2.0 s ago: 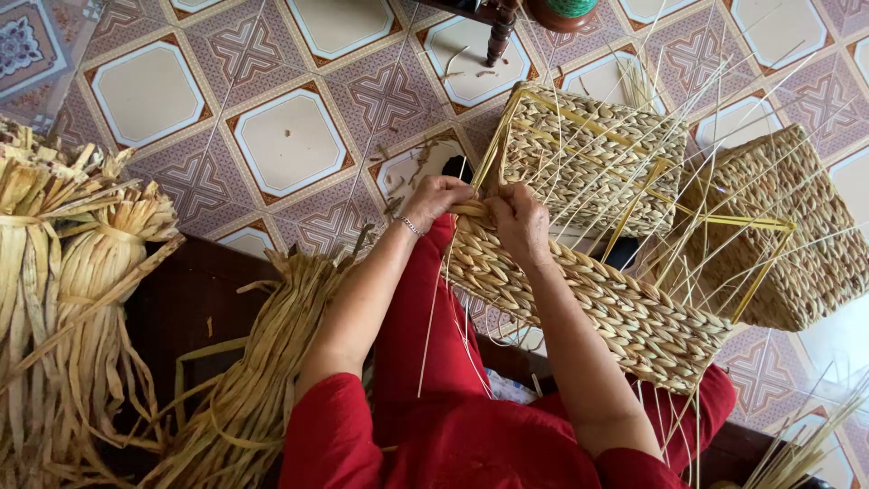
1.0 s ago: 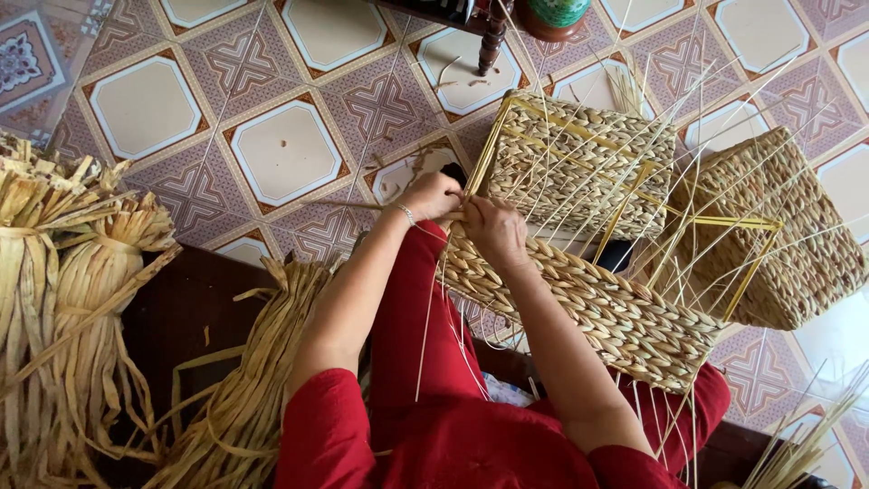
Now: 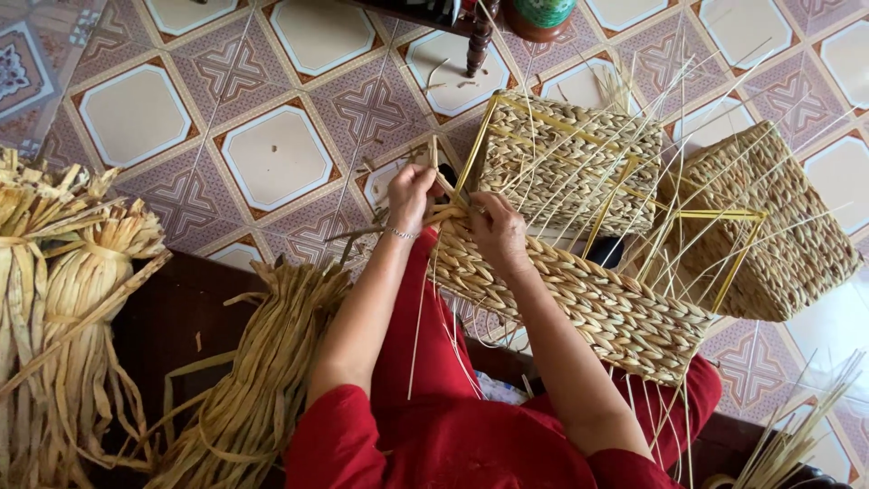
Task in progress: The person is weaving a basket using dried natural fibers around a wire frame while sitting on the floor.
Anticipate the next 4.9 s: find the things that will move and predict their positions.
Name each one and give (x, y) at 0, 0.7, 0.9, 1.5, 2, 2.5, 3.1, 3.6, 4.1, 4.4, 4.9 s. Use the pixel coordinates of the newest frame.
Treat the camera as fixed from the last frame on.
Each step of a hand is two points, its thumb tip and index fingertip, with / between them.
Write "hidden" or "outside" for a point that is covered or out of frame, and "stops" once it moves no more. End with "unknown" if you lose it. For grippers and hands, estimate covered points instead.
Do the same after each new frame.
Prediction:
left hand: (433, 171)/(434, 173) (447, 221)/(433, 223) (450, 205)/(446, 188) (446, 203)/(441, 189) (448, 197)/(430, 193) (463, 208)/(446, 191) (459, 206)/(459, 184) (461, 205)/(461, 195) (472, 202)/(473, 189) (479, 199)/(477, 194) (473, 219)/(472, 211)
right hand: (473, 209)/(473, 194) (471, 196)/(467, 194) (470, 200)/(468, 194) (472, 201)/(468, 196) (473, 204)/(463, 195) (479, 203)/(472, 188) (475, 179)/(478, 179) (494, 250)/(507, 255) (484, 220)/(494, 208) (478, 216)/(478, 206) (492, 209)/(504, 219)

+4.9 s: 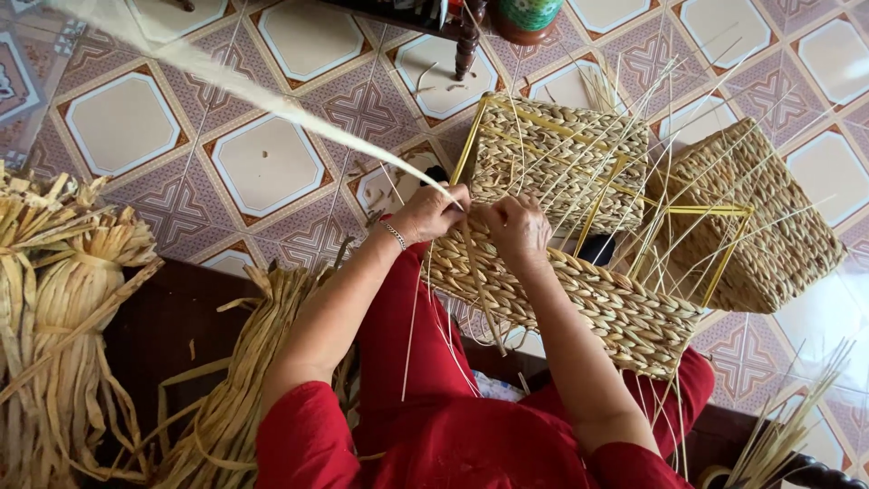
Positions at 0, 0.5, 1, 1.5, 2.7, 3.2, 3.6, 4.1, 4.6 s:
partly woven basket on yellow wire frame: (573, 269) (571, 272) (547, 251) (497, 265) (551, 305) (560, 316) stops
left hand: (465, 216)/(464, 209) (473, 200)/(473, 176) (432, 198)/(418, 190) (369, 250)/(358, 250) (420, 250)/(396, 216) (284, 320)/(277, 318) (275, 309)/(272, 306) (269, 324)/(268, 318) (264, 318)/(249, 312)
right hand: (484, 206)/(497, 217) (496, 227)/(510, 244) (658, 291)/(686, 288) (617, 268)/(639, 253) (437, 263)/(443, 261) (463, 262)/(465, 261) (454, 283)/(463, 273) stops

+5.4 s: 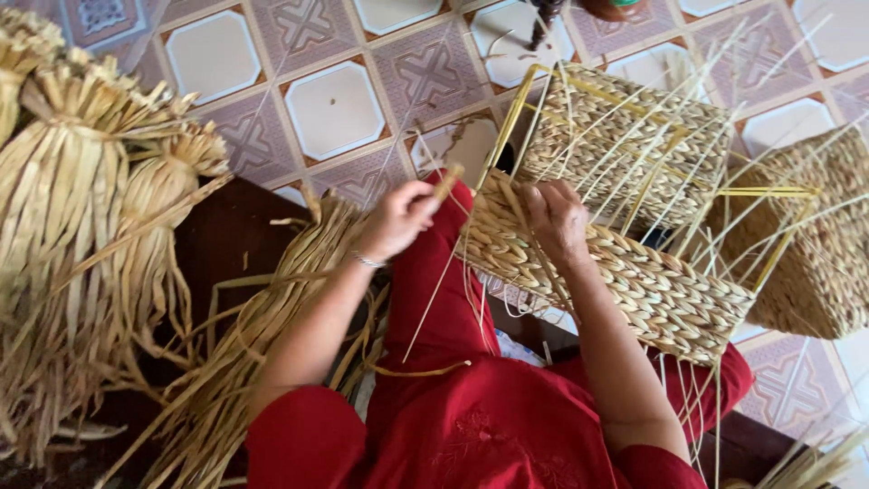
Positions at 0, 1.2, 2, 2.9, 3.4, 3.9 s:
dried fiber strand: (387, 244) (444, 144) (538, 192) (552, 181) (570, 250) (559, 223)
left hand: (436, 202)/(435, 198) (517, 184)/(514, 178) (525, 169)/(537, 135) (531, 175)/(532, 164) (535, 188)/(532, 184) (542, 176)/(555, 164)
right hand: (530, 192)/(531, 187) (568, 175)/(577, 182) (533, 189)/(540, 180) (546, 177)/(548, 172) (557, 189)/(582, 196) (555, 231)/(577, 210)

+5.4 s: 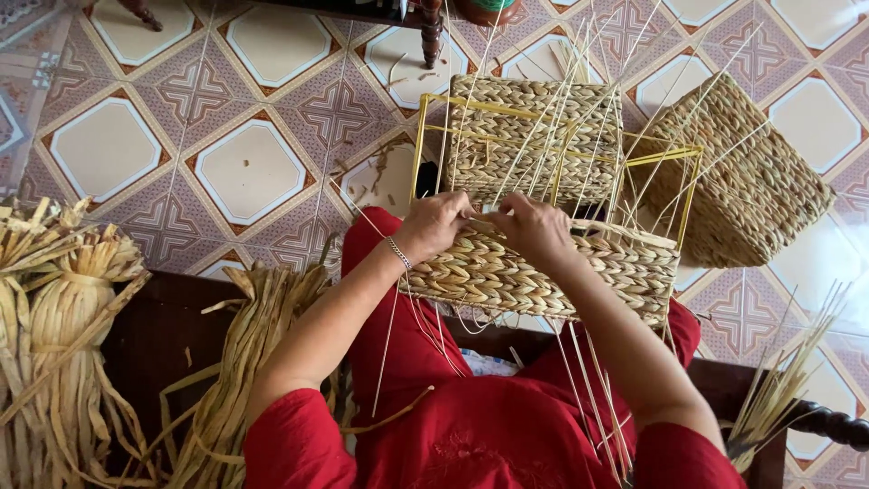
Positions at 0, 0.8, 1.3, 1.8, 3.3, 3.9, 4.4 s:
dried fiber strand: (584, 225) (513, 219) (550, 272) (539, 253) hidden hidden hidden
dried fiber strand: hidden hidden hidden hidden (236, 334) (350, 311) (655, 305)
left hand: (470, 216)/(463, 209) (476, 216)/(485, 215) (507, 231)/(486, 226) (486, 217)/(482, 215) (255, 307)/(235, 301) (400, 271)/(401, 265) (474, 202)/(470, 200)
right hand: (492, 217)/(506, 211) (521, 214)/(532, 218) (527, 212)/(534, 227) (509, 217)/(530, 220) (534, 238)/(552, 239) (527, 237)/(533, 236) (778, 190)/(767, 189)

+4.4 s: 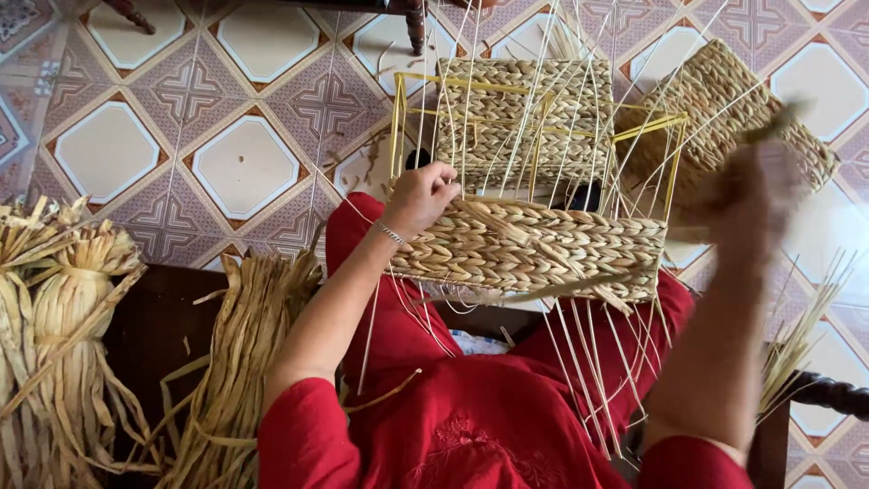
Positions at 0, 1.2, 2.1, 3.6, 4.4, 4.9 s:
dried fiber strand: (638, 272) (580, 223) (614, 186) (592, 218) (581, 202) (551, 218)
left hand: (458, 183)/(453, 180) (464, 178)/(464, 171) (491, 226)/(481, 207) (501, 195)/(501, 201) (503, 206)/(514, 179) (468, 174)/(474, 171)
right hand: (753, 146)/(742, 146) (477, 198)/(493, 190) (526, 175)/(536, 183) (527, 206)/(535, 206) (529, 187)/(537, 192) (542, 202)/(540, 204)

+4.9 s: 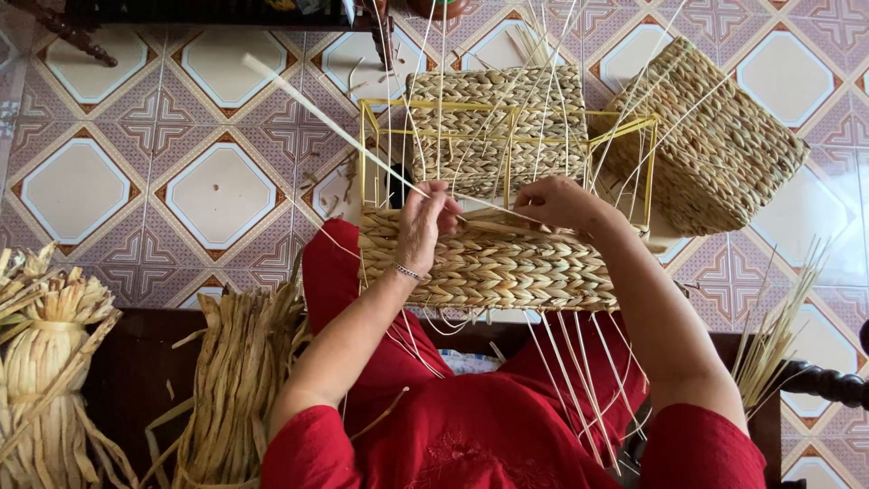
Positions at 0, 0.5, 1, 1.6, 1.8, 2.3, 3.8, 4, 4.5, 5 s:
dried fiber strand: (530, 228) (572, 218) (527, 222) (568, 229) (571, 233) (563, 182) (535, 223) (547, 215) (518, 153) (497, 135)
left hand: (442, 192)/(449, 188) (472, 219)/(470, 209) (466, 216)/(464, 210) (471, 199)/(465, 197) (467, 198)/(462, 167) (476, 214)/(486, 213) (489, 198)/(503, 200) (494, 225)/(511, 215) (496, 196)/(484, 178) (492, 207)/(494, 205)
right hand: (519, 213)/(518, 214) (549, 220)/(572, 226) (568, 224)/(572, 185) (493, 223)/(509, 217) (497, 234)/(507, 216) (532, 180)/(537, 190) (545, 224)/(548, 225) (579, 215)/(588, 215) (521, 199)/(518, 201) (507, 186)/(500, 177)

